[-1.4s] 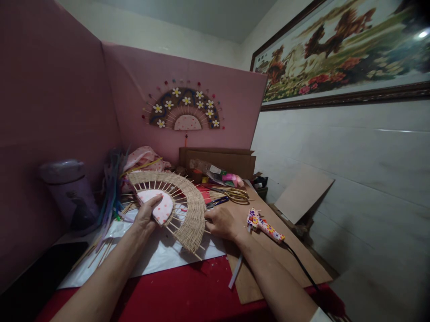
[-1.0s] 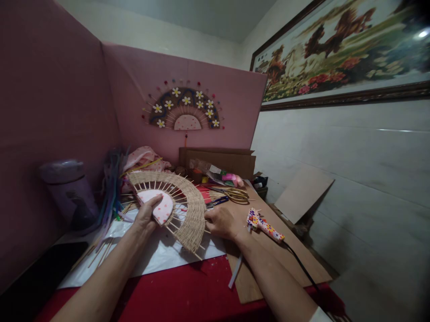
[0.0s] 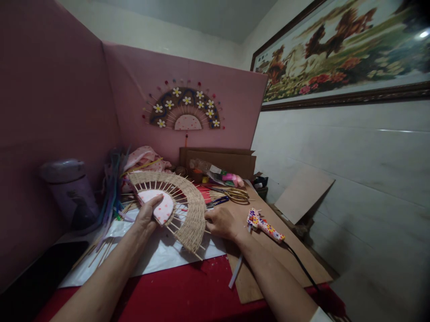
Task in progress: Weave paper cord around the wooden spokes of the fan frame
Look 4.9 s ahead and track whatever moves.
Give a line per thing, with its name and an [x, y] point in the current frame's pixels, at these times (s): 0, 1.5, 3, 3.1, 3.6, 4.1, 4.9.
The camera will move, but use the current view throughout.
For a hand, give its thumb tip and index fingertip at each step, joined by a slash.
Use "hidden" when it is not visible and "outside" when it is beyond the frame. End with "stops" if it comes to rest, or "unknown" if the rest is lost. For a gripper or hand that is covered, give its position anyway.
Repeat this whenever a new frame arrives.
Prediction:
woven paper cord fan with wooden spokes: [173, 204] [173, 204] [173, 204] [173, 205] [171, 201] [165, 193] [163, 189]
left hand: [165, 198]/[162, 196] [165, 198]/[163, 196] [165, 198]/[163, 196] [165, 198]/[163, 196] [163, 195]/[161, 192] [156, 190]/[156, 188] [151, 188]/[152, 184]
right hand: [207, 222]/[208, 225] [207, 223]/[208, 225] [207, 223]/[209, 226] [207, 223]/[208, 226] [208, 217]/[206, 219] [207, 210]/[203, 210] [204, 210]/[201, 206]

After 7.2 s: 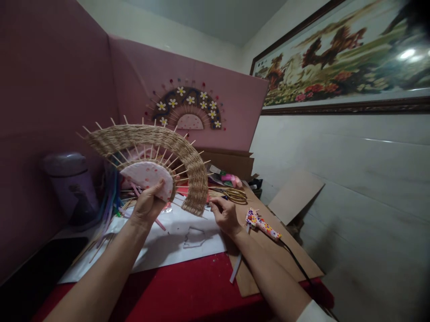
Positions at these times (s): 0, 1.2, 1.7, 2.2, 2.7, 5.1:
woven paper cord fan with wooden spokes: [154, 164] [163, 149] [163, 151] [165, 155] [169, 156] hidden
left hand: [164, 180]/[165, 173] [171, 160]/[173, 152] [172, 162]/[173, 154] [169, 162]/[173, 156] [171, 163]/[175, 157] unknown
right hand: [211, 204]/[208, 205] [217, 197]/[213, 194] [214, 202]/[209, 200] [214, 199]/[209, 198] [222, 192]/[219, 193] [222, 190]/[220, 193]

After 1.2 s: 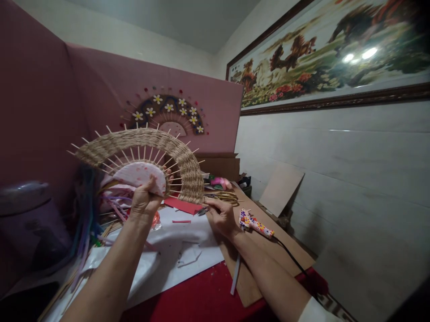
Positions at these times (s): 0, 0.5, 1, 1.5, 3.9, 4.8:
woven paper cord fan with wooden spokes: [144, 164] [144, 165] [147, 169] [151, 170] hidden [181, 183]
right hand: [208, 206]/[204, 203] [205, 212]/[200, 210] [204, 208]/[200, 208] [212, 200]/[209, 201] stops

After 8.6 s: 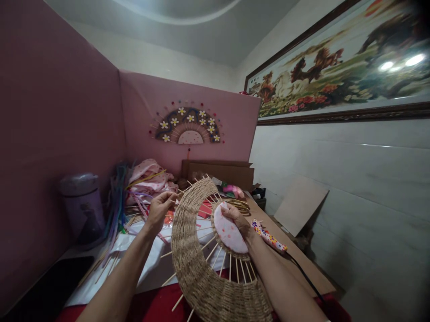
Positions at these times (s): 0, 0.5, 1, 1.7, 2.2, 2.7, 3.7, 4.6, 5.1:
woven paper cord fan with wooden spokes: [211, 243] [211, 244] [212, 243] [216, 241] [218, 240] [218, 239] [216, 235] stops
left hand: [179, 196]/[178, 199] [172, 195]/[174, 195] [178, 201]/[180, 203] [182, 199]/[183, 200] [179, 191]/[186, 200] [188, 199]/[186, 206] [187, 203]/[187, 204] [189, 202]/[188, 210] [187, 205]/[187, 209]
right hand: [222, 208]/[221, 210] [221, 209]/[221, 211] [221, 209]/[221, 210] [225, 205]/[225, 206] [228, 203]/[227, 204] [228, 202]/[228, 203] [233, 200]/[233, 201] stops

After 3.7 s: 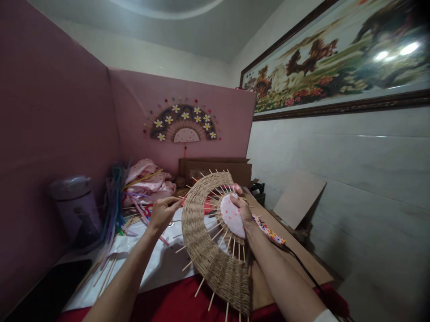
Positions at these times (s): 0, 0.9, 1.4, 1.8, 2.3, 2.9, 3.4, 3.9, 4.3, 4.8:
woven paper cord fan with wooden spokes: [215, 233] [215, 230] [214, 230] [213, 230] [217, 226] [219, 221] [218, 212] [219, 210] stops
left hand: [184, 202]/[184, 203] [186, 201]/[185, 208] [185, 204]/[184, 208] [186, 204]/[183, 208] [186, 205]/[185, 209] [186, 200]/[189, 209] [189, 204]/[189, 207] [188, 206]/[188, 208] [191, 206]/[189, 211] [193, 206]/[192, 214]
right hand: [230, 197]/[230, 197] [232, 196]/[232, 196] [231, 196]/[231, 195] [231, 196]/[231, 197] [235, 195]/[235, 195] [239, 194]/[237, 196] [242, 193]/[243, 194] [244, 193]/[244, 194] [246, 193]/[245, 196] [248, 192]/[245, 194]

